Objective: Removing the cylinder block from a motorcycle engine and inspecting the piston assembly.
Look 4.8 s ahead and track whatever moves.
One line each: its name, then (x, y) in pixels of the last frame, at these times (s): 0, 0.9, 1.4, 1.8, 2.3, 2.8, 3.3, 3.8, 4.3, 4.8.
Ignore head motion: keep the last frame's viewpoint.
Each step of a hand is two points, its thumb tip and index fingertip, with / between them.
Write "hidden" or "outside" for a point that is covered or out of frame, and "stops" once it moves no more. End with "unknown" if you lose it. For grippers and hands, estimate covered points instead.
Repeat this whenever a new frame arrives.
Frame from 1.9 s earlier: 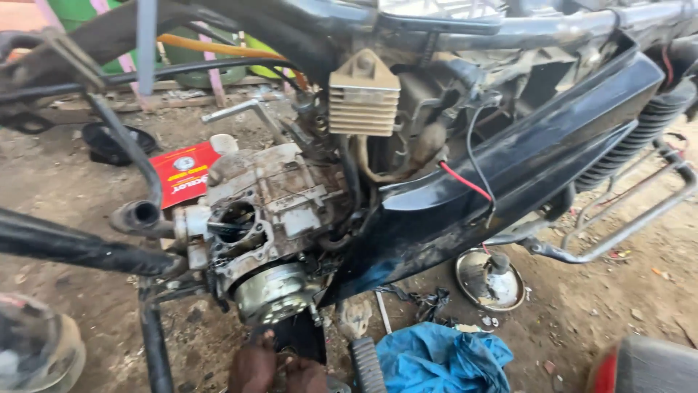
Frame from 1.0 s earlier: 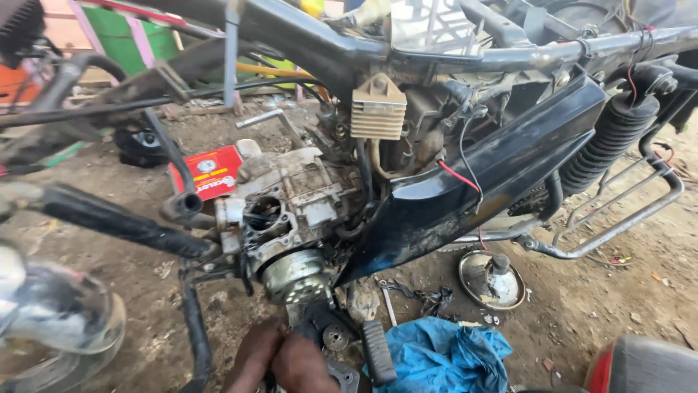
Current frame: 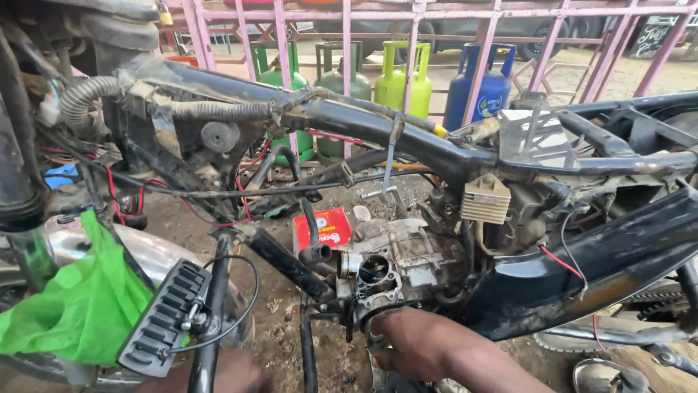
black-topped piston: hidden (364, 258) (378, 254) (378, 254) (381, 252) (376, 256) (379, 254) (379, 250) (373, 249) (370, 256)
left hand: (280, 366)/(274, 379) (356, 271)/(364, 238) (373, 267)/(378, 241) (363, 263)/(375, 245) (359, 262)/(375, 244) (362, 271)/(371, 245) (381, 271)/(382, 239) (378, 266)/(377, 245) (380, 263)/(373, 245) (371, 271)/(372, 238)
right hand: (374, 359)/(375, 337) (364, 308)/(370, 299) (372, 263)/(378, 254) (368, 269)/(383, 244) (373, 264)/(380, 234) (371, 263)/(379, 233) (373, 250)/(388, 241) (366, 252)/(387, 232) (363, 254)/(385, 229) (375, 236)/(389, 234)

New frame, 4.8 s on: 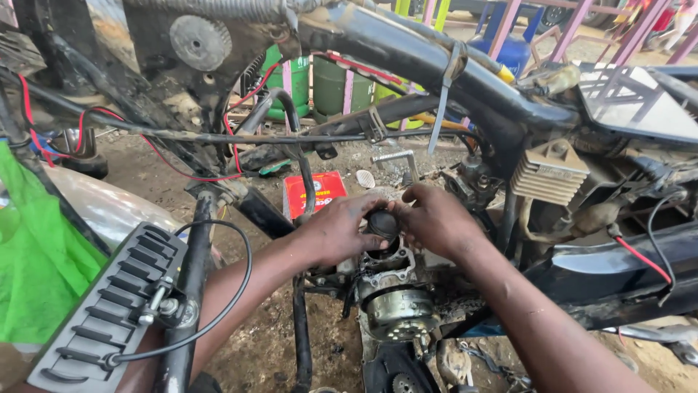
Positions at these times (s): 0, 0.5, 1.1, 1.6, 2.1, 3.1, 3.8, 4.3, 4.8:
black-topped piston: (382, 227) (366, 234) (381, 229) (386, 231) (389, 231) (389, 227) (383, 228) (380, 228) (378, 229)
left hand: (383, 244)/(385, 206) (357, 252)/(380, 221) (371, 241)/(393, 211) (383, 247)/(400, 218) (382, 245)/(406, 221) (380, 237)/(393, 206) (374, 246)/(388, 211) (371, 251)/(384, 208) (372, 253)/(386, 213)
right hand: (390, 204)/(404, 203) (399, 277)/(382, 265) (397, 319)/(383, 265) stops

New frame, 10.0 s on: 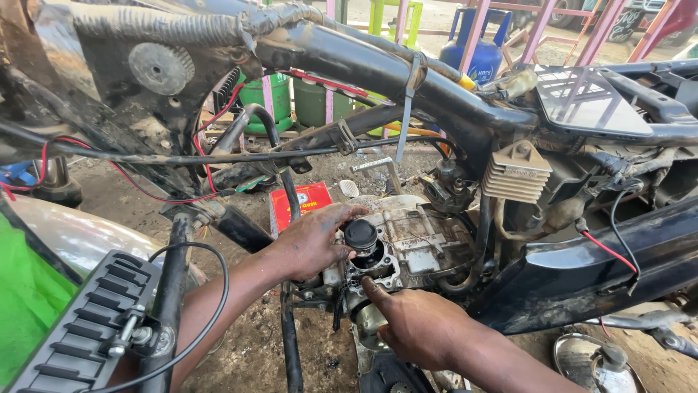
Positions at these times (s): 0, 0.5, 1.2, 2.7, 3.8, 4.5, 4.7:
right hand: (382, 332)/(360, 272) (383, 331)/(362, 272) (383, 332)/(362, 274) outside outside/(387, 369) outside/(390, 366) outside/(396, 366)

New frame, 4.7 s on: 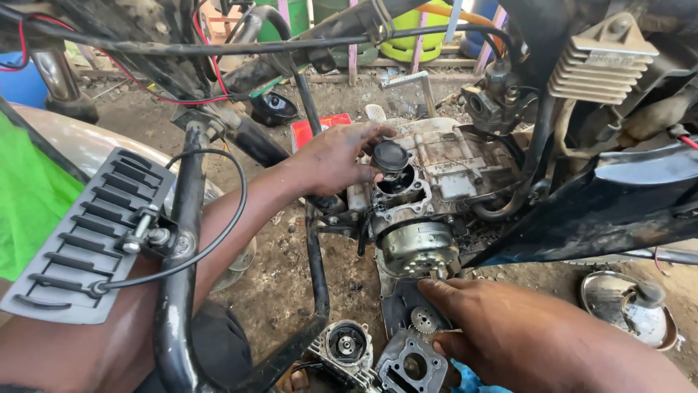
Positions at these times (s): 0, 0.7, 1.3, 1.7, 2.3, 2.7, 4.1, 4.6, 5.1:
right hand: (439, 340)/(423, 289) (450, 306)/(439, 261) (467, 314)/(456, 266) (463, 317)/(450, 270) (463, 319)/(451, 281) (462, 321)/(454, 292) unknown

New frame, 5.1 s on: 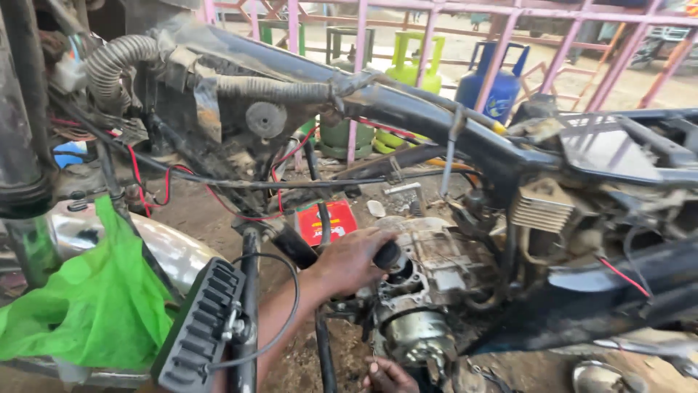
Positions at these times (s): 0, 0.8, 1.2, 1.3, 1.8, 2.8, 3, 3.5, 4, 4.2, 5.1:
thin metal wire pick: (373, 355) hidden hidden hidden hidden hidden hidden hidden (400, 279) (403, 280) (424, 266)
right hand: (372, 366)/(366, 359) (405, 286)/(389, 280) (415, 274)/(406, 271) (416, 271)/(406, 272) (413, 273)/(402, 278) (414, 275)/(404, 282) (413, 275)/(402, 282) (406, 277)/(396, 283) (413, 281)/(412, 288) (408, 285)/(408, 292) (404, 282)/(419, 293)

